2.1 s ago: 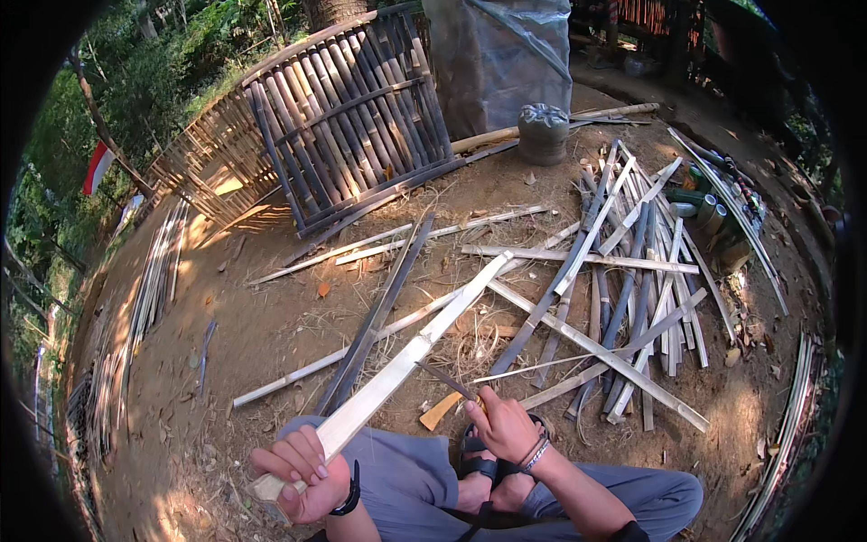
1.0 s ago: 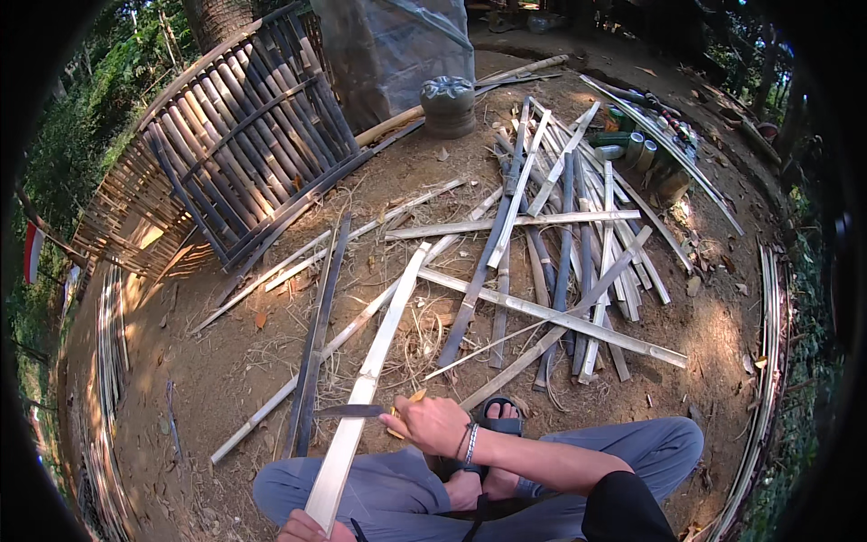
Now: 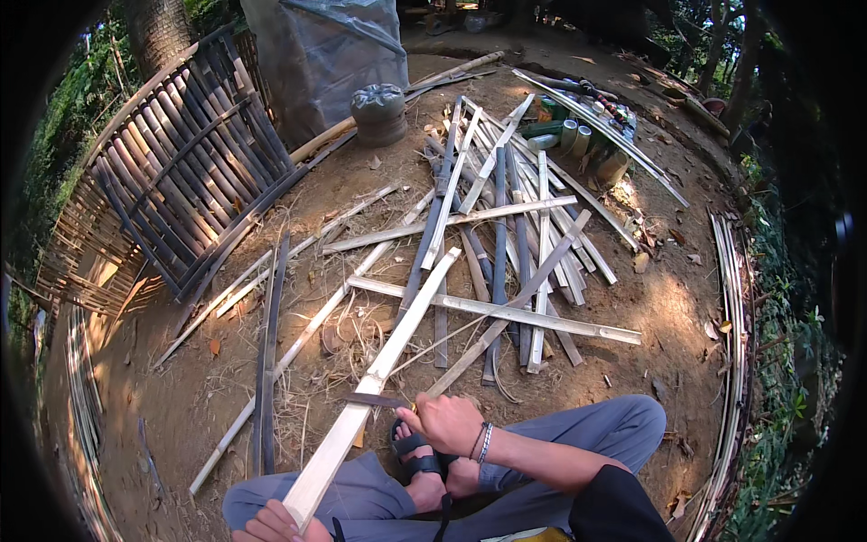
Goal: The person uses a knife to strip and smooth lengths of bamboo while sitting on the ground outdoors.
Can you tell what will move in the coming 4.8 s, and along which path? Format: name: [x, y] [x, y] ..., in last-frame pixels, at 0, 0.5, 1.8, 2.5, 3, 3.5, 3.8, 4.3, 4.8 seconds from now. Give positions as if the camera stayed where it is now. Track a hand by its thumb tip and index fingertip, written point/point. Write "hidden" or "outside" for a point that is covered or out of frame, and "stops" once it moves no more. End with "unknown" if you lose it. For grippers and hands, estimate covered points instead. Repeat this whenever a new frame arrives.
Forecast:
long pale bamboo strip: [371, 385] [363, 398] [364, 401] [368, 406] [368, 402] [371, 401] [366, 405] [359, 404] [362, 398]
knife with yellow handle: [393, 402] [389, 396] [386, 395] [367, 450] [369, 444] [376, 432] [388, 396] [383, 402] [369, 421]
right hand: [399, 416]/[428, 414] [389, 405]/[421, 410] [390, 398]/[423, 402] [377, 446]/[413, 438] [384, 440]/[420, 434] [386, 437]/[421, 431] [399, 402]/[429, 408] [389, 412]/[421, 412] [380, 429]/[413, 427]

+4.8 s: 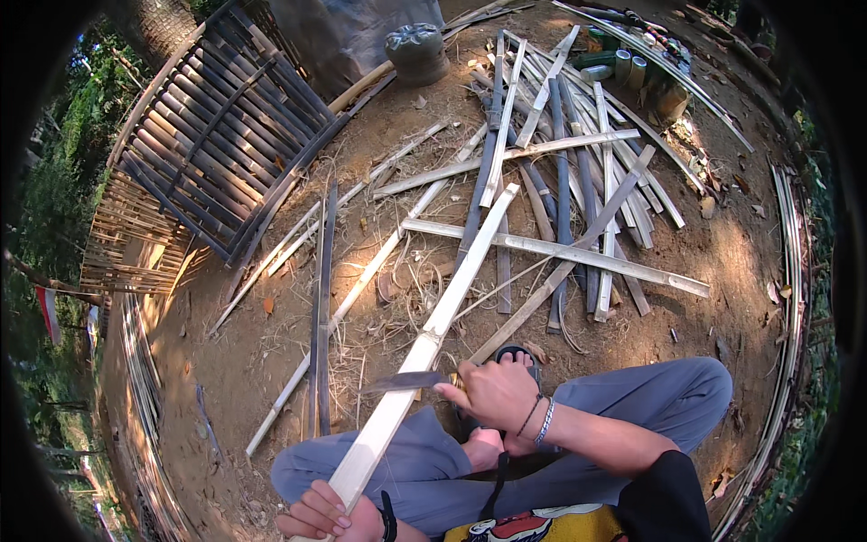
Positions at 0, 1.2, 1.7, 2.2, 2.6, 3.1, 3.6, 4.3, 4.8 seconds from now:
long pale bamboo strip: [420, 356] [424, 357] [419, 354] [416, 348] [411, 378] [390, 382] [395, 402] [392, 410] [399, 400]
knife with yellow handle: [428, 379] [437, 376] [438, 359] [440, 349] [463, 368] [461, 376] [418, 439] [446, 380] [421, 417]
left hand: outside/[315, 540] outside/[318, 536] outside/[311, 534] outside/[313, 539] outside [221, 539]/[234, 519] outside outside outside
right hand: [440, 389]/[476, 385] [444, 385]/[481, 385] [444, 373]/[479, 377] [452, 357]/[484, 367] [477, 378]/[492, 375] [487, 393]/[495, 381] [445, 460]/[466, 434] [460, 394]/[488, 387] [437, 429]/[468, 412]

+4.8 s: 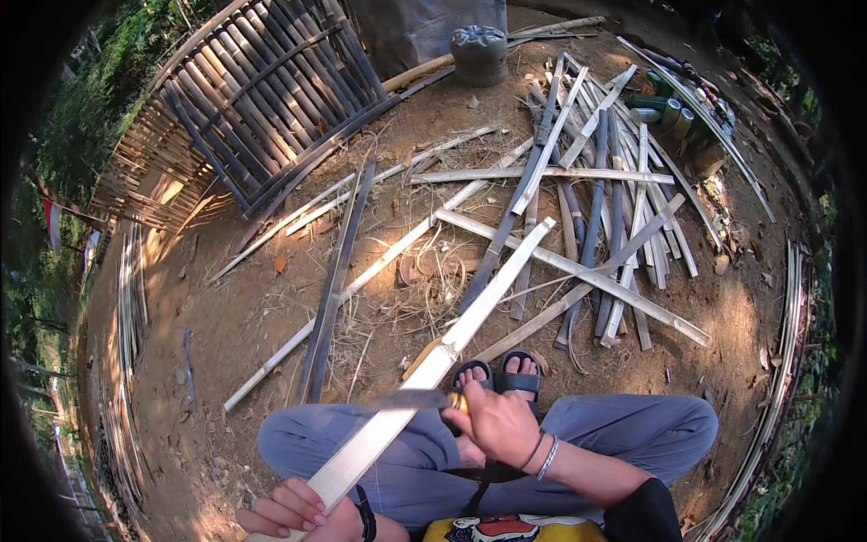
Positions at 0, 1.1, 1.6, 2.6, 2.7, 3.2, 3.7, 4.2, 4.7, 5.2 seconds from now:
long pale bamboo strip: [425, 375] [443, 351] [430, 349] [426, 343] [430, 340] [422, 336] [427, 341] [428, 350] [428, 346] [429, 341]
knife with yellow handle: [431, 400] [508, 336] [480, 311] [464, 319] [500, 284] [460, 319] [463, 317] [444, 347] [468, 317] [488, 296]
left hand: outside/[280, 536] outside/[276, 529] outside/[262, 522] outside/[252, 505] outside/[253, 508] [233, 529]/[248, 488] outside/[258, 505] outside/[263, 510] outside/[260, 510] outside/[255, 498]
right hand: [445, 414]/[477, 403] [511, 362]/[521, 357] [492, 327]/[507, 338] [479, 326]/[496, 335] [507, 293]/[520, 307] [472, 326]/[491, 329] [475, 329]/[491, 343] [455, 361]/[477, 369] [482, 326]/[499, 342] [497, 309]/[510, 325]

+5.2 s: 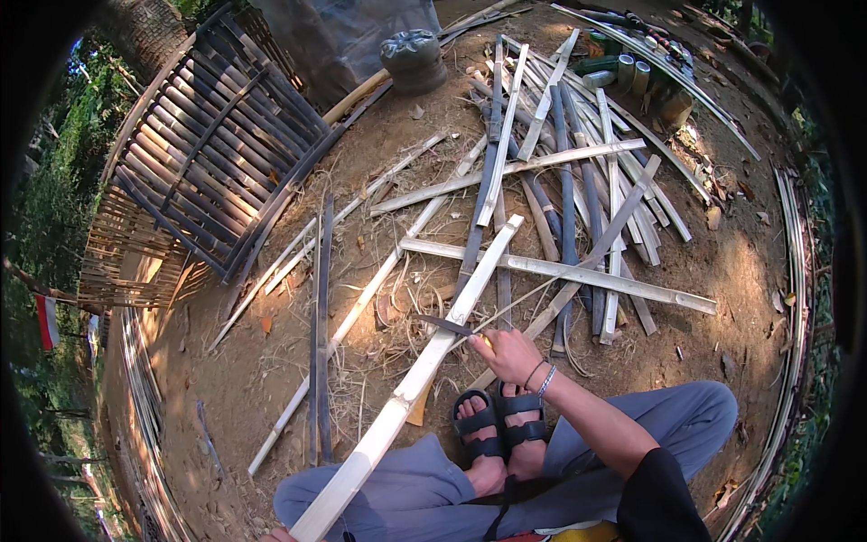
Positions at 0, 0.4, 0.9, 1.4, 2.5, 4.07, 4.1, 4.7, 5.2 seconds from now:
long pale bamboo strip: [402, 398] [393, 402] [394, 399] [395, 396] [369, 496] [400, 426] stops
knife with yellow handle: [459, 329] [449, 341] [441, 357] [453, 333] [427, 424] [492, 356] [505, 342] [507, 332] [488, 346]
left hand: outside outside outside outside outside outside/[244, 529] outside/[242, 529] outside/[243, 517] outside/[246, 521]
right hand: [470, 343]/[490, 352] [461, 351]/[483, 359] [458, 359]/[482, 365] [471, 334]/[493, 347] [442, 435]/[467, 432] [499, 362]/[516, 374] [508, 348]/[525, 363] [513, 345]/[530, 358] [494, 351]/[516, 363]

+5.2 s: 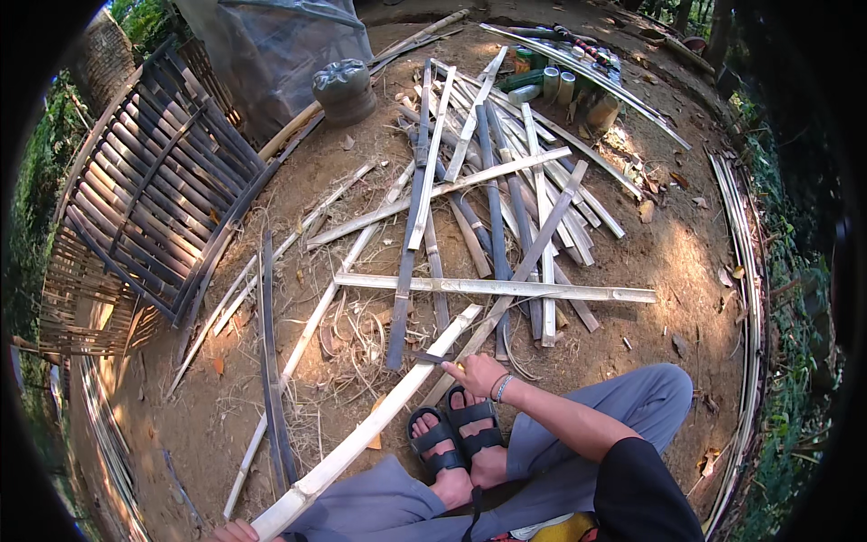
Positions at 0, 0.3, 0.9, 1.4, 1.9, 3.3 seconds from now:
long pale bamboo strip: [355, 443] [354, 444] [359, 438] [353, 443] [318, 492] [347, 502]
knife with yellow handle: [438, 362] [459, 332] [473, 327] [465, 327] [403, 410] [398, 469]
right hand: [444, 365]/[468, 375] [467, 341]/[490, 347] [483, 333]/[504, 347] [478, 332]/[502, 345] [418, 422]/[440, 408] [422, 479]/[446, 471]

